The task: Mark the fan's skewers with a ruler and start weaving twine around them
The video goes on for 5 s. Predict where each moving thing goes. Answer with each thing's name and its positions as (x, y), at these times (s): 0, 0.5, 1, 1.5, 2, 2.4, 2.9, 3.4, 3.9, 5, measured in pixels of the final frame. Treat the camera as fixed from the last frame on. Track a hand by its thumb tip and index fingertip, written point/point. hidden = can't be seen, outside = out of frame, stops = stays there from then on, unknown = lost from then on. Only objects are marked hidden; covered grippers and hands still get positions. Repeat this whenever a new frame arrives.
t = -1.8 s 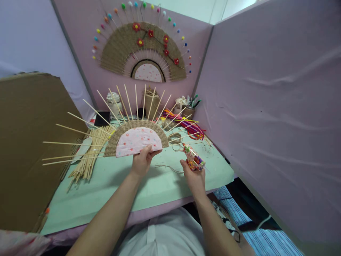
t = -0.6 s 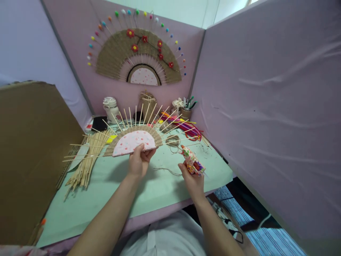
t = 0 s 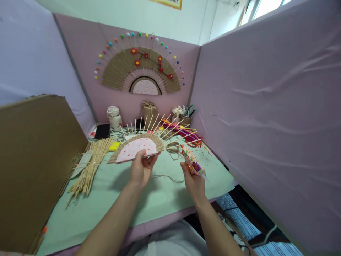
semicircular fan with wooden skewers: (136, 144) (136, 146) (135, 146) (134, 148) (133, 149) (133, 149) (134, 150) (142, 150) (144, 151) (138, 151)
left hand: (147, 150)/(146, 150) (146, 151)/(146, 148) (146, 151)/(146, 150) (145, 153)/(145, 153) (145, 153)/(145, 154) (145, 153)/(145, 153) (145, 154)/(145, 153) (148, 153)/(150, 148) (148, 154)/(150, 148) (143, 156)/(145, 150)
right hand: (182, 161)/(183, 167) (180, 163)/(182, 167) (179, 165)/(182, 168) (181, 166)/(184, 167) (180, 165)/(181, 164) (180, 166)/(181, 165) (179, 167)/(182, 166) (180, 165)/(182, 165) (181, 166)/(182, 166) (181, 168)/(183, 168)

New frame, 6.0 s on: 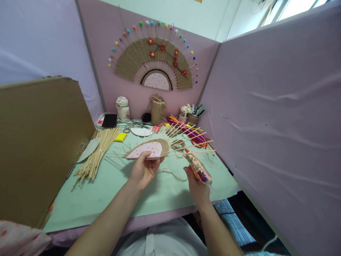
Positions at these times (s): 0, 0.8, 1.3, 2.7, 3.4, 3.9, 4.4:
semicircular fan with wooden skewers: (147, 147) (146, 147) (145, 144) (144, 143) (155, 130) (154, 114) (152, 112)
floral hot glue gun: (198, 167) (199, 165) (207, 157) (212, 165) stops
loose length of jute twine: (179, 156) (179, 156) (179, 156) (183, 157) (187, 150) (178, 152) (170, 153)
left hand: (152, 153)/(154, 148) (151, 153)/(153, 149) (150, 148)/(153, 143) (151, 147)/(152, 143) (158, 137)/(160, 129) (153, 129)/(158, 117) (151, 129)/(160, 118)
right hand: (185, 165)/(186, 168) (187, 165)/(187, 169) (205, 161)/(208, 160) (172, 175)/(173, 179) (196, 124)/(194, 127) (185, 100)/(183, 105) (168, 95)/(168, 100)

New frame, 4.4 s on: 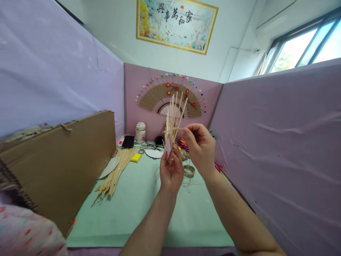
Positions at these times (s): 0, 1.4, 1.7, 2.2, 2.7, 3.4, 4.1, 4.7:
semicircular fan with wooden skewers: (169, 138) (172, 140) (178, 147) (193, 130) (181, 143) (177, 139) (170, 171) (172, 171)
loose length of jute twine: (188, 173) (188, 174) (188, 170) (188, 173) (188, 173) (187, 178) (196, 179) (201, 178)
left hand: (168, 152)/(175, 143) (169, 152)/(173, 142) (177, 161)/(193, 176) (184, 138)/(185, 139) (184, 131)/(182, 125) (175, 143)/(180, 142) (188, 183)/(195, 178) (199, 173)/(200, 174)
right hand: (185, 130)/(184, 132) (177, 132)/(179, 133) (179, 130)/(179, 132) (184, 126)/(184, 128) (180, 118)/(180, 120) (180, 134)/(181, 136) (199, 177)/(200, 181) (198, 178)/(198, 181)

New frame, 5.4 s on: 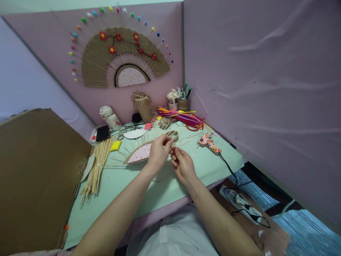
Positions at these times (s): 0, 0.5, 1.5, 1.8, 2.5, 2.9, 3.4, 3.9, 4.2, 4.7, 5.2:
semicircular fan with wooden skewers: (143, 149) (142, 151) (140, 153) (140, 154) (138, 156) (137, 156) (138, 156) (139, 157) (139, 157) (138, 156) (135, 156)
loose length of jute twine: (173, 147) (172, 149) (179, 150) (180, 149) (175, 148) (174, 150) (176, 150) (175, 153) (175, 154) (173, 155) (171, 155)
left hand: (171, 141)/(172, 143) (170, 144)/(170, 147) (170, 145)/(169, 147) (169, 147)/(169, 148) (168, 150)/(169, 152) (168, 150)/(168, 152) (169, 150)/(171, 150) (170, 149)/(171, 152) (169, 150)/(170, 154) (163, 151)/(169, 152) (161, 152)/(166, 152)
right hand: (175, 148)/(172, 149) (175, 147)/(174, 151) (187, 145)/(186, 142) (192, 142)/(195, 139) (168, 134)/(167, 135) (166, 137)/(162, 138) (168, 139)/(164, 140) (170, 145)/(172, 147) (170, 147)/(173, 149) (178, 146)/(180, 150) (179, 145)/(181, 149)

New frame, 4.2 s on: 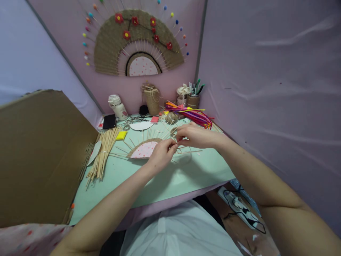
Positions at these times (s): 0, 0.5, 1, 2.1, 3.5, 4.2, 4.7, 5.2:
semicircular fan with wooden skewers: (146, 148) (145, 147) (143, 147) (125, 148) (132, 148) stops
loose length of jute twine: (182, 150) (181, 151) (180, 150) (163, 145) (167, 147) (169, 148) stops
left hand: (177, 145)/(177, 150) (171, 145)/(176, 147) (169, 146)/(174, 146) (154, 135)/(158, 139) (170, 137)/(170, 141) (169, 138)/(172, 138) (169, 137)/(174, 141) (170, 140)/(175, 143)
right hand: (179, 142)/(181, 145) (188, 142)/(189, 146) (190, 140)/(191, 145) (171, 137)/(173, 139) stops

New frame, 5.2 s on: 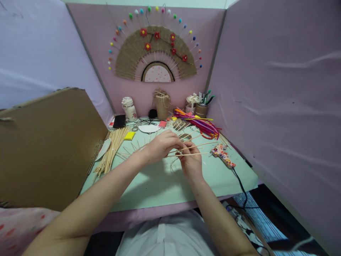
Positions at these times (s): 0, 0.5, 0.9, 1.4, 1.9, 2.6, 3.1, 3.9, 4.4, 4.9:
semicircular fan with wooden skewers: (144, 149) (144, 148) (144, 148) (144, 149) (149, 151) (152, 153) stops
loose length of jute twine: (177, 154) (177, 155) (176, 155) (177, 156) (182, 155) (183, 154) (183, 155) (185, 153) stops
left hand: (181, 144)/(184, 149) (179, 141)/(178, 143) unknown
right hand: (180, 144)/(184, 145) (182, 146)/(184, 146) (182, 149)/(185, 146) (185, 155)/(188, 149) (184, 163)/(189, 159) (187, 163)/(191, 159) (187, 165)/(191, 159) (184, 163)/(180, 161) stops

